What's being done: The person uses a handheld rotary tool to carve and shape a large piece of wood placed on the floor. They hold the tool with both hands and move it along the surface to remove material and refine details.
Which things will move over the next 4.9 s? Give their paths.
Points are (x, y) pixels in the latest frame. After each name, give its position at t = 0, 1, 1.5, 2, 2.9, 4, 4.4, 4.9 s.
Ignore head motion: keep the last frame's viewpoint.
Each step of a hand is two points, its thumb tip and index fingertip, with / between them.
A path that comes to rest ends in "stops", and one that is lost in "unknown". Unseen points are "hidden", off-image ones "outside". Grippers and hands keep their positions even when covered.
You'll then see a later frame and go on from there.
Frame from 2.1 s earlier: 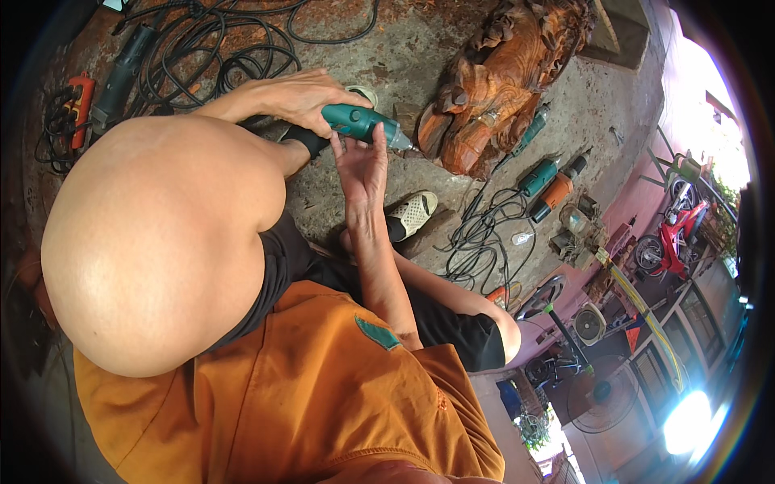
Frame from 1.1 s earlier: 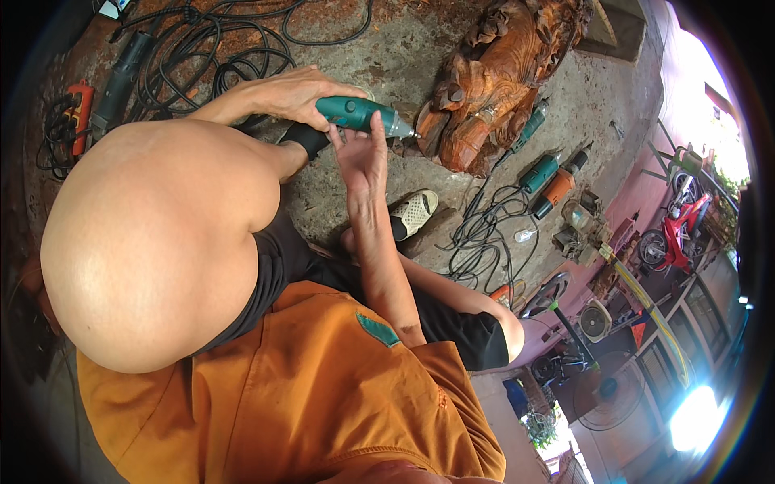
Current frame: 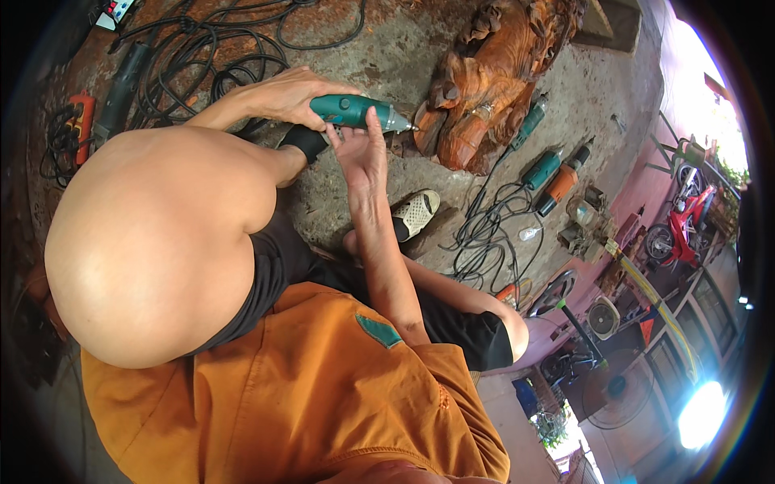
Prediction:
green handheld rotary tool: (358, 113) (361, 105) (354, 110) (347, 113) (342, 105) (347, 96) (356, 82) (344, 100)
left hand: (315, 127)/(359, 92) (316, 119)/(359, 85) (310, 124)/(355, 91) (305, 126)/(349, 92) (297, 117)/(345, 85) (301, 112)/(348, 77) (313, 99)/(358, 63) (302, 114)/(350, 79)
right hand: (372, 109)/(361, 100) (374, 98)/(363, 92) (367, 104)/(356, 98) (359, 107)/(351, 101) (350, 98)/(344, 94) (355, 90)/(348, 87) (365, 75)/(359, 72) (353, 94)/(346, 90)

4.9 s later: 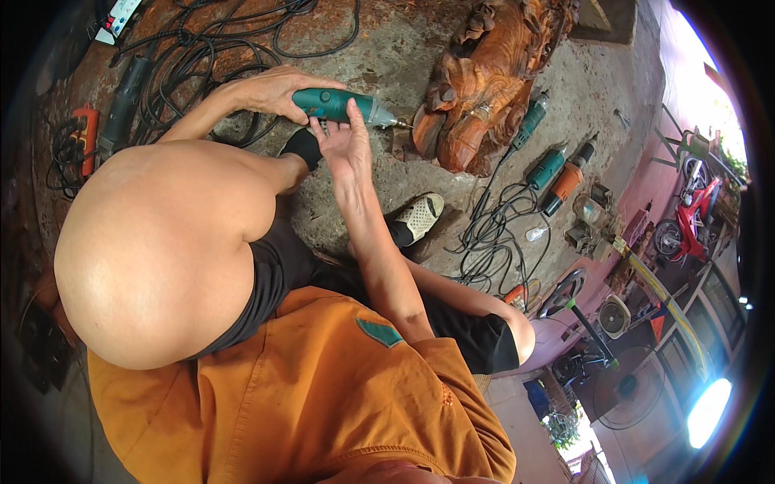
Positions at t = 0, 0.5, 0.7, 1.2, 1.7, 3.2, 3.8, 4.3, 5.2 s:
green handheld rotary tool: (343, 106) (359, 89) (350, 101) (356, 99) (345, 107) (348, 99) (351, 88) (346, 93) (359, 80)
left hand: (302, 122)/(348, 86) (313, 107)/(356, 71) (304, 117)/(350, 83) (308, 115)/(354, 80) (300, 120)/(348, 87) (300, 113)/(347, 81) (304, 106)/(350, 71) (299, 108)/(347, 75) (312, 96)/(360, 65)
right hand: (352, 100)/(345, 96) (365, 81)/(359, 78) (357, 94)/(350, 91) (363, 91)/(356, 87) (353, 99)/(347, 95) (354, 92)/(348, 89) (358, 80)/(352, 77) (350, 87)/(346, 84) (366, 74)/(361, 71)

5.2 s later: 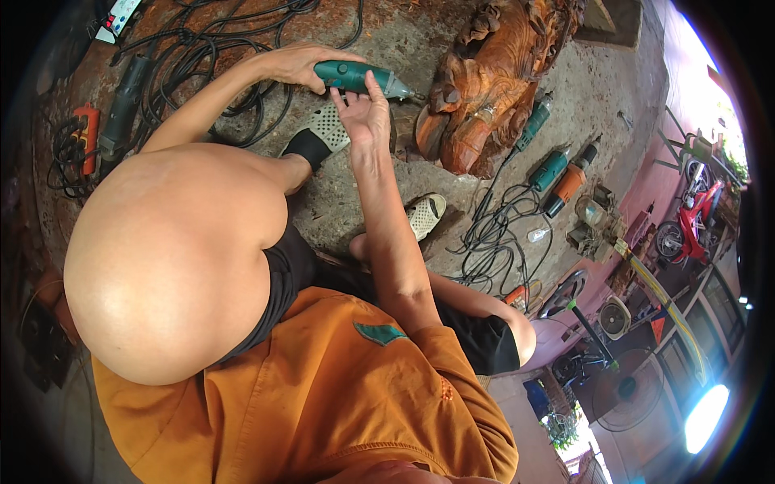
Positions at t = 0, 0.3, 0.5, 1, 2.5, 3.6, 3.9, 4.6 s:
green handheld rotary tool: (361, 79) (352, 84) (349, 89) (355, 78) (352, 105) (357, 105) (368, 90) (354, 116)
left hand: (313, 94)/(362, 63) (304, 100)/(354, 69) (299, 102)/(350, 73) (306, 94)/(354, 63) (302, 114)/(356, 85) (306, 115)/(360, 85) (317, 102)/(369, 71) (303, 120)/(359, 93)
right hand: (367, 72)/(363, 69) (357, 79)/(353, 76) (354, 83)/(350, 80) (361, 72)/(356, 70) (357, 100)/(351, 94) (364, 100)/(357, 94) (376, 83)/(368, 78) (361, 110)/(354, 103)

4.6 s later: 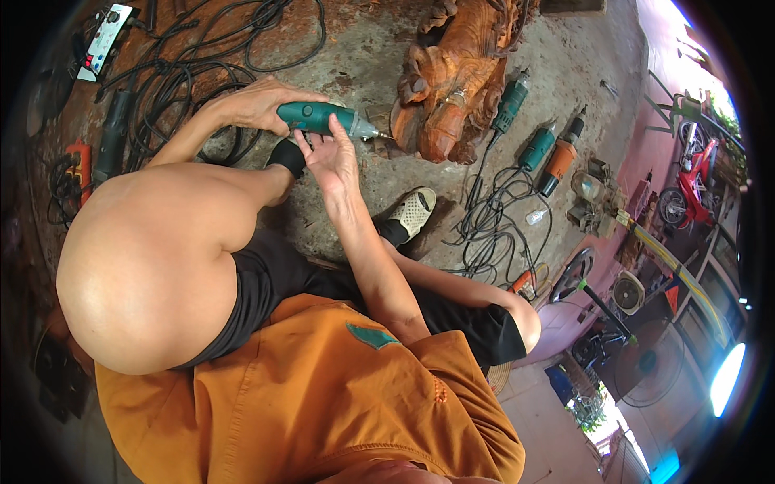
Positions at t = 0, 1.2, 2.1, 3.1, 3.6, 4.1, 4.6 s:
green handheld rotary tool: (326, 120) (327, 119) (339, 106) (351, 103) (355, 108) (348, 133) (347, 117)
left hand: (277, 132)/(327, 97) (281, 135)/(329, 98) (296, 124)/(336, 84) (307, 124)/(343, 84) (312, 128)/(348, 87) (304, 146)/(345, 112) (304, 138)/(340, 98)
right hand: (330, 113)/(324, 108) (334, 115)/(327, 108) (348, 99)/(338, 93) (365, 93)/(350, 90) (370, 99)/(354, 96) (360, 126)/(349, 121) (359, 109)/(345, 104)

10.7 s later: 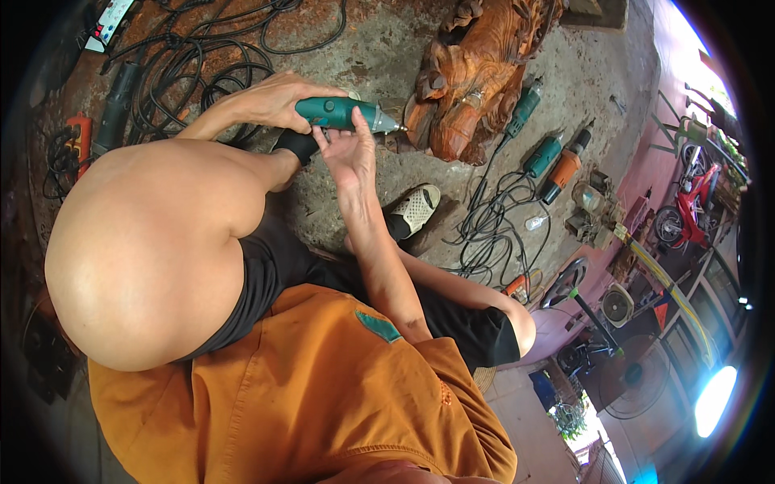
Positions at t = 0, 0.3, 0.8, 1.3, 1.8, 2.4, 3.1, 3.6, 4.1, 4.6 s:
green handheld rotary tool: (345, 114) (353, 106) (357, 112) (352, 123) (357, 108) (353, 127) (356, 127) (357, 107) (342, 119) (342, 118)
left hand: (301, 129)/(345, 93) (309, 123)/(353, 86) (312, 127)/(357, 92) (305, 139)/(351, 105) (317, 126)/(353, 88) (309, 139)/(354, 107) (312, 138)/(356, 103) (317, 135)/(357, 90) (306, 143)/(349, 105) (305, 146)/(346, 103)
right hand: (355, 107)/(347, 101) (365, 99)/(356, 94) (368, 105)/(358, 98) (364, 117)/(353, 111) (368, 100)/(360, 94) (365, 121)/(355, 115) (367, 120)/(358, 113) (366, 100)/(358, 92) (354, 110)/(347, 101) (355, 111)/(350, 104)

